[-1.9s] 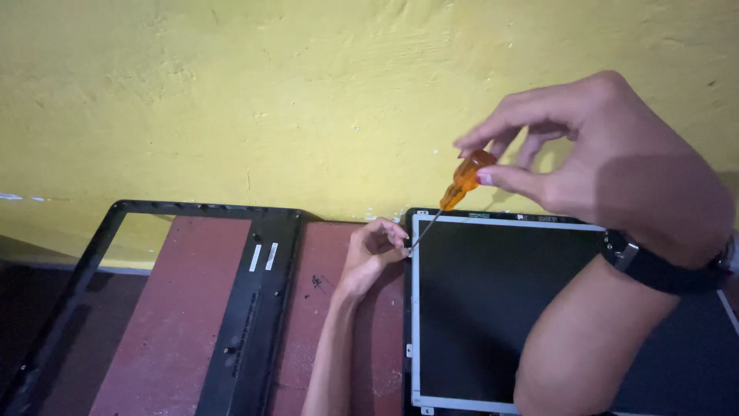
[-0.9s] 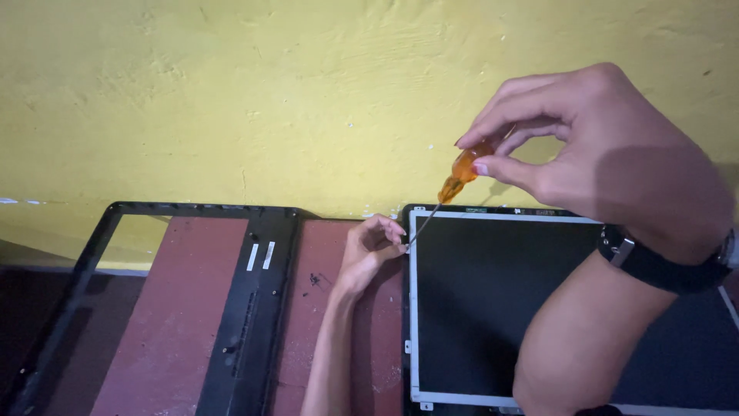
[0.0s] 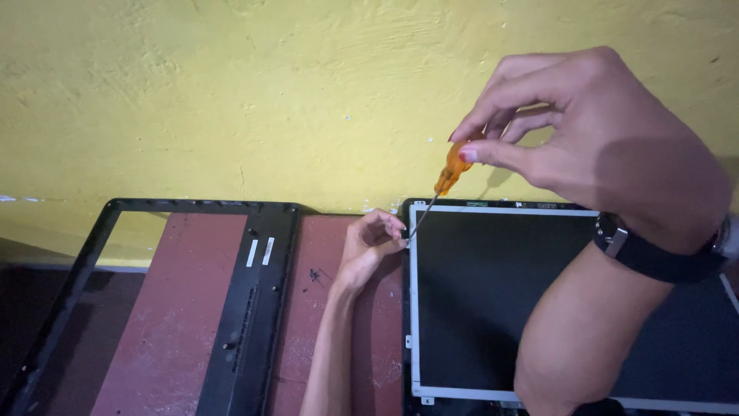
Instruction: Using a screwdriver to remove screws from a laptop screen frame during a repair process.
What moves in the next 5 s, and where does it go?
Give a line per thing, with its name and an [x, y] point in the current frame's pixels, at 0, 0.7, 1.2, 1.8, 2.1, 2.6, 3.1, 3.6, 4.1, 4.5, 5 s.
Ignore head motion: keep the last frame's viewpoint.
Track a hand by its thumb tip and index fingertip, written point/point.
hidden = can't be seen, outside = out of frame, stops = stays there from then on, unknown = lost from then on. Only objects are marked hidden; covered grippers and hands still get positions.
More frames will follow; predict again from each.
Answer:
orange-handled screwdriver: [446, 181] [447, 180] [448, 180] [446, 182] [443, 183] [448, 180] [450, 182] [444, 184] [447, 178] [451, 175] [509, 230]
left hand: [407, 245]/[402, 229] [407, 245]/[403, 230] [406, 247]/[411, 238] stops
right hand: [460, 153]/[452, 143] [467, 158]/[452, 132] [464, 150]/[452, 129] [463, 161]/[455, 146] [454, 157]/[443, 137] [464, 152]/[449, 127] [474, 155]/[448, 132] [474, 162]/[436, 141] [478, 150]/[444, 130] [474, 145]/[445, 107] [463, 166]/[458, 126]

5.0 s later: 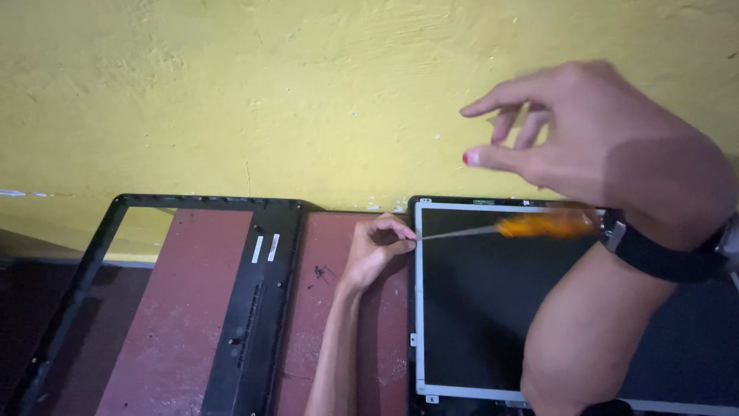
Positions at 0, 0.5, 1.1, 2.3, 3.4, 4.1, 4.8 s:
orange-handled screwdriver: [514, 228] [539, 300] [539, 300] [618, 275] [606, 268] [604, 270] [621, 270]
left hand: [415, 245]/[415, 239] [415, 245]/[413, 242] [435, 224]/[429, 220] [550, 305]/[558, 296] [540, 293]/[539, 290] [532, 293]/[545, 290] outside
right hand: [468, 162]/[463, 122] [449, 133]/[448, 73] [624, 355]/[622, 317] [640, 316]/[652, 299] [630, 310]/[639, 296] [628, 311]/[634, 298] [642, 312]/[641, 301]

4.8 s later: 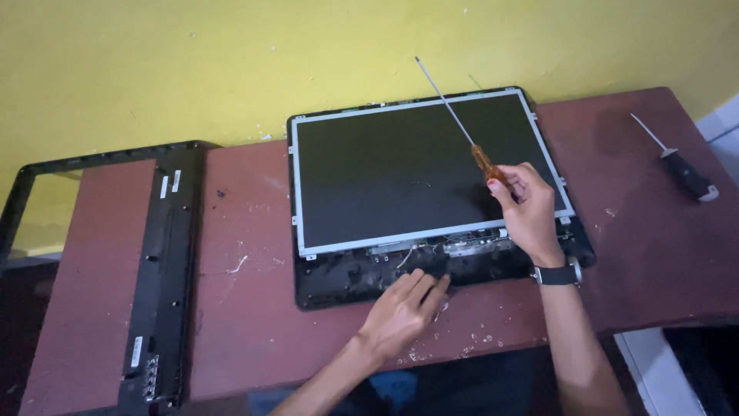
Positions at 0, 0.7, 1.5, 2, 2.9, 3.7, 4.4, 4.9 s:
orange-handled screwdriver: [478, 154] [482, 154] [512, 138] [688, 158] [606, 86] [622, 85] [614, 108] [616, 118]
left hand: [443, 295]/[446, 275] [447, 282]/[444, 283] [433, 282]/[427, 264] [455, 212]/[455, 189] [546, 186]/[547, 188] [547, 187]/[549, 185] [528, 198]/[545, 195] [533, 200]/[549, 191]
right hand: [492, 181]/[491, 172] [496, 182]/[493, 172] [550, 158]/[556, 143] outside/[708, 151] [578, 96]/[611, 55] [601, 83]/[643, 43] [639, 82]/[654, 70] [652, 82]/[670, 78]

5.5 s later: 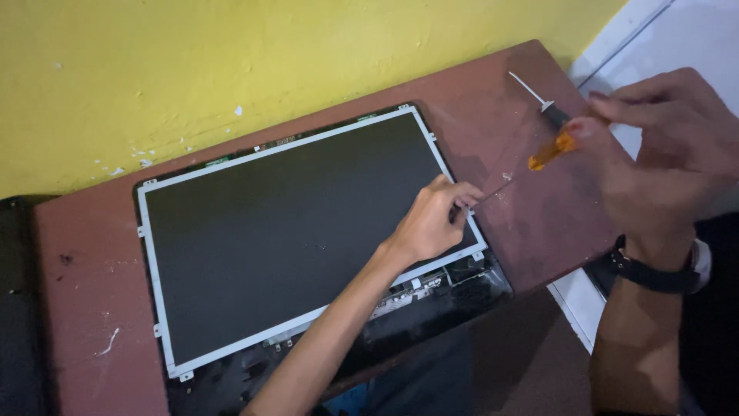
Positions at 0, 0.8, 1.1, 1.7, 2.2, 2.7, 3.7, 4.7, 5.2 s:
right hand: [565, 105]/[598, 95] [583, 103]/[596, 100] [585, 96]/[600, 104] [592, 108]/[593, 108] [591, 104]/[601, 97] [579, 97]/[599, 102] [586, 103]/[597, 83] [588, 102]/[593, 102] [603, 115]/[586, 98]

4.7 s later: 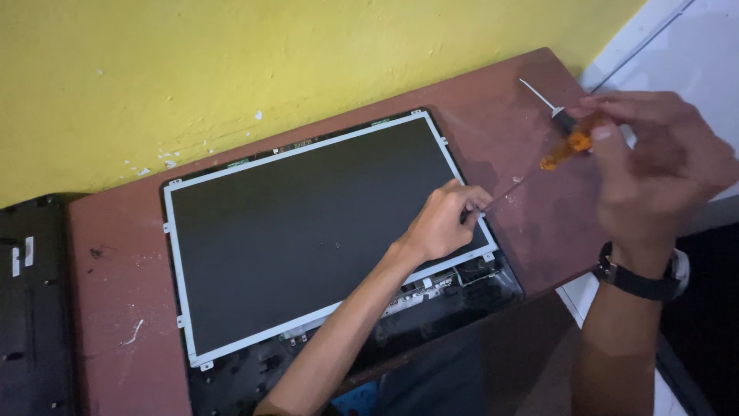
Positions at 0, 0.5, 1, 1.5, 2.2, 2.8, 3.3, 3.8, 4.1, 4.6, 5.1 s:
right hand: [597, 109]/[602, 108] [612, 121]/[595, 104] [598, 124]/[599, 107] [600, 103]/[613, 104] [590, 105]/[599, 99] [617, 114]/[619, 107] [602, 112]/[616, 107] [601, 102]/[608, 106] [615, 108]/[621, 114] [596, 120]/[609, 123] [598, 110]/[604, 109]

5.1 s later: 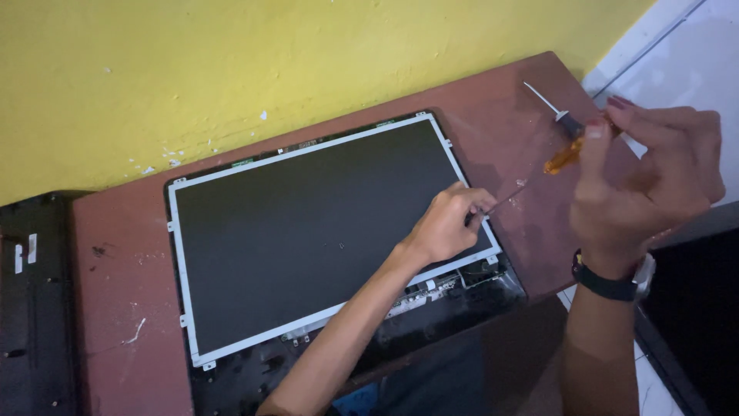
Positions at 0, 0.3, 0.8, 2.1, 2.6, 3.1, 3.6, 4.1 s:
orange-handled screwdriver: [557, 163] [559, 161] [559, 160] [573, 165] [548, 170] [531, 168] [541, 169] [548, 167]
right hand: [609, 110]/[615, 110] [596, 116]/[604, 115] [600, 119]/[613, 117] [634, 105]/[640, 135] [605, 122]/[601, 115] [576, 112]/[577, 126] [584, 115]/[586, 128] [593, 114]/[601, 133]

